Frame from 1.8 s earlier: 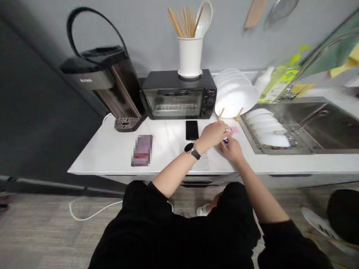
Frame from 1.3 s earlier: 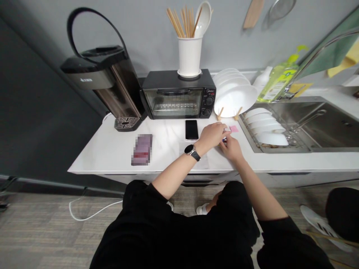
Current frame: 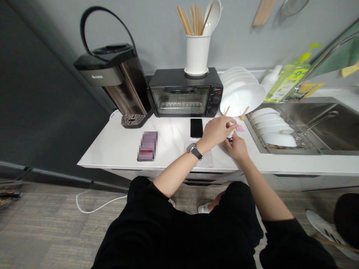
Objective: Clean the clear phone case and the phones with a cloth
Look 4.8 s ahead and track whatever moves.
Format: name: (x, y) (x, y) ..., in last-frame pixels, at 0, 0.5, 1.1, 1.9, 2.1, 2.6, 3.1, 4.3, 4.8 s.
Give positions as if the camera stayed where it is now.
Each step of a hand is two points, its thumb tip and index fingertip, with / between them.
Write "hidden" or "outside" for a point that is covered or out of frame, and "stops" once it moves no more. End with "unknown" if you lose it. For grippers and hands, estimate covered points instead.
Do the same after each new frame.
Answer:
small white spray bottle: (231, 135) (229, 135) (230, 134) (223, 158) (219, 155) (216, 152) hidden (223, 138) (234, 129)
left hand: (236, 124)/(234, 126) (218, 130)/(222, 127) (206, 138)/(209, 132) (193, 160)/(196, 148) stops
right hand: (222, 137)/(226, 133) (221, 136)/(224, 136) (223, 136)/(227, 130) (223, 148)/(214, 144) (213, 152)/(216, 147) (212, 151)/(210, 137) (207, 152)/(201, 144) (221, 142)/(219, 129) (240, 134)/(252, 125)

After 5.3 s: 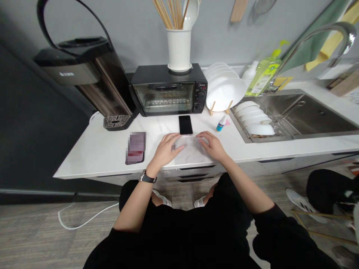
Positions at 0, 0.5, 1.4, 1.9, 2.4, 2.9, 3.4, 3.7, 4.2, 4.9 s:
pink smartphone with black screen: (186, 125) (182, 122) (186, 126) (183, 121) (184, 121) (184, 121) (182, 118) (167, 115) (170, 120) (178, 124)
left hand: (184, 146)/(182, 135) (180, 133)/(181, 117) (185, 134)/(187, 120) (186, 129)/(182, 112) (188, 130)/(182, 109) (187, 131)/(183, 109) (186, 126)/(183, 109) (172, 109)/(172, 102) (173, 116)/(179, 116) (184, 130)/(180, 117)
right hand: (199, 140)/(195, 137) (192, 122)/(190, 121) (194, 116)/(191, 122) (191, 115)/(186, 118) (193, 117)/(187, 119) (192, 117)/(186, 119) (192, 115)/(188, 118) (192, 115)/(188, 119) (199, 111)/(195, 115) (199, 112)/(195, 115)

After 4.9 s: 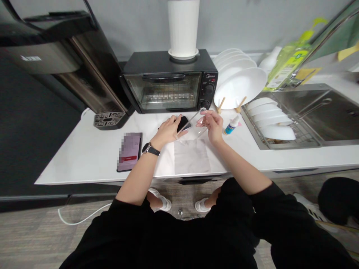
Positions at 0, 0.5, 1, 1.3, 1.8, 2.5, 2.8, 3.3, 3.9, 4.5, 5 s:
pink smartphone with black screen: (179, 124) (182, 125) (182, 126) (181, 127) (166, 130) stops
clear phone case: (192, 126) (192, 126) (191, 128) (191, 130) (188, 127) (184, 126) (185, 130) (185, 129) (180, 118) (190, 129) (185, 119)
light gray cleaning cloth: (191, 156) (191, 156) (191, 156) (191, 156) (191, 156) (192, 157) (205, 133) (192, 122) (184, 135) (197, 122) (183, 131)
left hand: (187, 132)/(182, 115) (189, 134)/(185, 118) (189, 134)/(185, 121) (188, 133)/(184, 121) (184, 113)/(199, 119) (181, 112)/(193, 112) (186, 116)/(198, 118) (185, 116)/(196, 119) (172, 108)/(181, 104) (188, 116)/(196, 115) (181, 111)/(191, 108)
right hand: (207, 112)/(201, 114) (205, 112)/(200, 115) (201, 113)/(199, 118) (198, 115)/(197, 120) (200, 114)/(194, 115) (202, 150)/(202, 148) (208, 121)/(209, 120) (193, 116)/(187, 114) (176, 137)/(175, 137) (196, 117)/(194, 118) (179, 130)/(177, 127)

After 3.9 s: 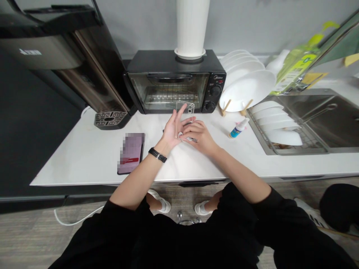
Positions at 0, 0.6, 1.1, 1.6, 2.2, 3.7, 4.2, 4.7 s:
clear phone case: (185, 120) (194, 131) (190, 121) (187, 120) (191, 136) (190, 136) (185, 119) (190, 131)
light gray cleaning cloth: (189, 137) (202, 124) (188, 134) (191, 134) (200, 125) (196, 129) (186, 139) (199, 124)
left hand: (177, 109)/(186, 105) (193, 117)/(202, 117) (186, 113)/(196, 109) (179, 110)/(187, 106) (195, 121)/(202, 130) (192, 120)/(205, 124) (175, 108)/(184, 105) (191, 115)/(199, 116)
right hand: (181, 139)/(179, 139) (201, 119)/(199, 120) (184, 132)/(181, 129) (189, 130)/(186, 130) (199, 119)/(197, 120) (196, 120)/(194, 120) (181, 139)/(182, 140) (200, 120)/(198, 122)

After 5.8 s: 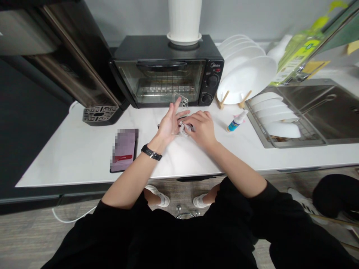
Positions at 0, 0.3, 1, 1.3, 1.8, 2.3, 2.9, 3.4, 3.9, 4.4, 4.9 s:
clear phone case: (179, 114) (187, 125) (184, 113) (179, 112) (189, 130) (185, 113) (189, 125) (184, 119) (179, 114) (189, 130) (184, 114)
light gray cleaning cloth: (185, 128) (195, 119) (180, 140) (184, 129) (195, 121) (182, 136) (193, 121) (188, 130) (185, 129) (197, 120) (181, 136)
left hand: (172, 101)/(180, 98) (186, 108)/(195, 108) (177, 103)/(186, 101) (170, 100)/(178, 96) (190, 114)/(202, 118) (177, 105)/(188, 101) (186, 110)/(196, 108) unknown
right hand: (183, 125)/(182, 126) (195, 115)/(193, 117) (175, 136)/(176, 137) (182, 126)/(181, 129) (198, 111)/(196, 114) (176, 133)/(177, 135) (196, 114)/(195, 117) (185, 122)/(185, 125) (184, 126)/(183, 128) (198, 112)/(196, 116) (176, 133)/(176, 136)

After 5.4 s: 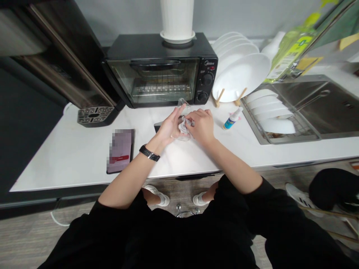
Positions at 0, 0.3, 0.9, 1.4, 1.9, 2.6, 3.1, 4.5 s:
clear phone case: (182, 119) (186, 128) (178, 111) (185, 124) (183, 126) (184, 120) (184, 126) (191, 115)
light gray cleaning cloth: (185, 126) (192, 120) (179, 136) (190, 121) (186, 128) (190, 120) (188, 117) (207, 105)
left hand: (176, 106)/(185, 104) (186, 111)/(195, 114) (168, 100)/(179, 97) (182, 108)/(192, 109) (183, 109)/(194, 113) (180, 106)/(189, 103) (183, 108)/(194, 115) (185, 134)/(192, 115)
right hand: (187, 120)/(185, 122) (195, 112)/(192, 114) (172, 134)/(172, 136) (193, 115)/(192, 116) (181, 122)/(182, 124) (186, 115)/(186, 117) (187, 117)/(181, 110) (208, 104)/(204, 101)

